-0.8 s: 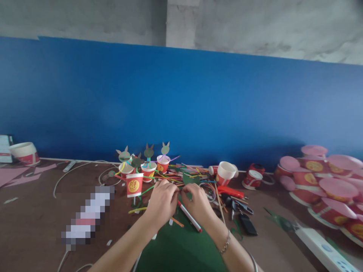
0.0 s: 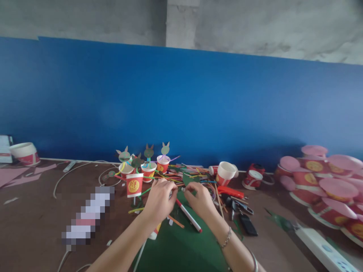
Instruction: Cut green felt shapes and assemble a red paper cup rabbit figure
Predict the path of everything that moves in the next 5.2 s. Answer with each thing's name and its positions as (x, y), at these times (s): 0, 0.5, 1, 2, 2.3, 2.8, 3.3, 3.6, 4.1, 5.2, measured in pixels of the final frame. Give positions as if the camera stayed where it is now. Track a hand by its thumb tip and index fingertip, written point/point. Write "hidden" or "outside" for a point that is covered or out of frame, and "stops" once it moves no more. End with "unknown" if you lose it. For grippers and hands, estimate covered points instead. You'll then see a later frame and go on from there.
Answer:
red paper cup figure with straws and a green head: (155, 230) (155, 230) (155, 230) (155, 230) (152, 226) (153, 230) (146, 227) (146, 226) (148, 224) (149, 226)
small green felt circle: (178, 189) (178, 189) (178, 189) (169, 195) (169, 196) (173, 196) (169, 194) (170, 194) (170, 193) (171, 191)
left hand: (175, 190)/(177, 193) (177, 190)/(181, 193) (175, 190)/(179, 189) (166, 213)/(170, 195) (163, 211)/(171, 200) (173, 209)/(171, 205) (165, 198)/(164, 201) (166, 198)/(164, 201) (168, 197)/(166, 199) (168, 198)/(168, 199)
right hand: (188, 192)/(186, 197) (189, 190)/(183, 196) (183, 187)/(184, 193) (180, 222)/(183, 202) (187, 218)/(181, 203) (180, 198)/(181, 187) (172, 209)/(172, 207) (172, 208)/(172, 210) (175, 193)/(175, 195) (179, 190)/(174, 186)

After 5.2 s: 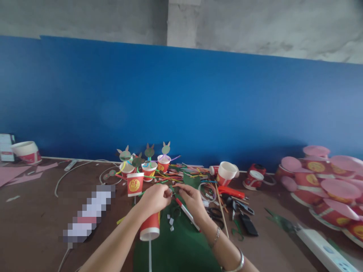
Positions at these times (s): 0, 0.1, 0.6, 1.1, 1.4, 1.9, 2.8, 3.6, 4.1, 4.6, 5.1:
red paper cup figure with straws and a green head: (150, 226) (150, 225) (152, 226) (153, 226) (154, 227) (154, 228) (156, 228) (154, 227) (156, 228) stops
right hand: (179, 190)/(175, 186) (179, 190)/(175, 186) (176, 194)/(175, 191) (177, 192)/(176, 189) (177, 193)/(176, 193) (177, 194)/(176, 193) (176, 194)/(175, 192) (174, 195)/(173, 189) (176, 197)/(173, 194) (174, 195)/(174, 200) (174, 196)/(178, 202)

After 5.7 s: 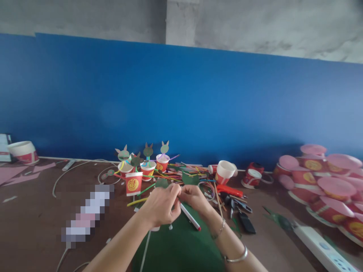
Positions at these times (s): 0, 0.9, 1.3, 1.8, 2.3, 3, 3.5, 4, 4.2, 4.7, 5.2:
red paper cup figure with straws and a green head: (155, 227) hidden hidden (169, 211) (164, 220) (164, 203) (164, 207) (165, 208) (163, 208) (163, 208) (165, 212)
small green felt circle: hidden hidden hidden hidden hidden (186, 180) (186, 184) (188, 185) (187, 186) stops
left hand: (175, 202)/(178, 197) (181, 221)/(183, 219) (184, 216)/(186, 216) (160, 176)/(161, 169) (170, 192)/(163, 196) (166, 178)/(161, 183) (170, 189)/(170, 181) (171, 189)/(172, 181) (171, 192)/(170, 180) (171, 191)/(169, 178) (172, 193)/(172, 177)
right hand: (177, 193)/(183, 199) (178, 191)/(181, 197) (179, 191)/(181, 197) (182, 187)/(184, 192) (176, 192)/(178, 196) (177, 191)/(183, 184) (175, 197)/(181, 183) (174, 196)/(180, 183) (172, 196)/(179, 183) (173, 198)/(175, 182) (174, 202)/(175, 184)

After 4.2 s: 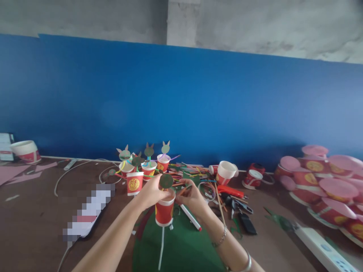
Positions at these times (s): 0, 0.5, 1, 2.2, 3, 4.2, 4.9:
red paper cup figure with straws and a green head: (164, 208) (164, 208) (166, 212) (168, 208) (170, 208) (171, 211) (171, 214)
small green felt circle: (188, 187) (187, 190) (187, 189) (188, 184) (189, 184) (180, 182) (180, 183)
right hand: (173, 196)/(180, 183) (175, 198)/(176, 182) (175, 202)/(176, 184) (177, 197)/(180, 181) (179, 196)/(181, 185) (178, 189)/(182, 195) (181, 187)/(180, 195)

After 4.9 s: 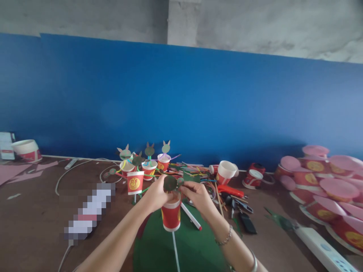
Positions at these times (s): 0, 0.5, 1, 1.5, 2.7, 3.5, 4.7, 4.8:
red paper cup figure with straws and a green head: (171, 213) (172, 218) (173, 222) (172, 224) (176, 221) (173, 216) (169, 211) (170, 209)
left hand: (176, 194)/(174, 182) (178, 198)/(177, 183) (180, 202)/(179, 187) (179, 204)/(178, 190) (179, 193)/(178, 191) (177, 187)/(179, 184) (175, 182)/(175, 180) (175, 181)/(174, 181)
right hand: (181, 187)/(181, 195) (180, 187)/(183, 197) (181, 189)/(179, 192) (180, 190)/(179, 194) (182, 188)/(186, 195) (184, 183)/(188, 195) (182, 199)/(178, 191) (182, 199)/(178, 190)

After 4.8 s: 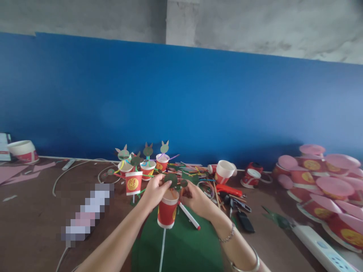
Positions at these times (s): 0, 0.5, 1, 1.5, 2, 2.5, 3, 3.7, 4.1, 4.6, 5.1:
red paper cup figure with straws and a green head: (168, 209) (168, 210) (170, 210) (170, 212) (169, 217) (170, 214) (169, 214) (170, 198) (171, 198) (170, 196) (172, 194)
small green felt circle: (184, 183) (183, 184) (187, 183) (191, 185) (188, 191) (191, 185) (186, 184) (197, 186) (199, 185) stops
left hand: (173, 181)/(173, 181) (172, 181)/(173, 180) (173, 181)/(173, 180) (174, 182)/(173, 183) (176, 186)/(175, 188) (175, 185)/(173, 183) (175, 184)/(174, 182) (170, 175)/(169, 171) (171, 176)/(169, 171) (170, 175)/(169, 170) (167, 174)/(167, 171)
right hand: (180, 199)/(176, 190) (179, 198)/(176, 178) (181, 199)/(179, 190) (181, 199)/(177, 178) (181, 204)/(175, 180) (180, 201)/(178, 177) (180, 198)/(177, 179) (183, 191)/(181, 195) (182, 187)/(183, 194) (182, 186)/(182, 193) (183, 185)/(186, 191)

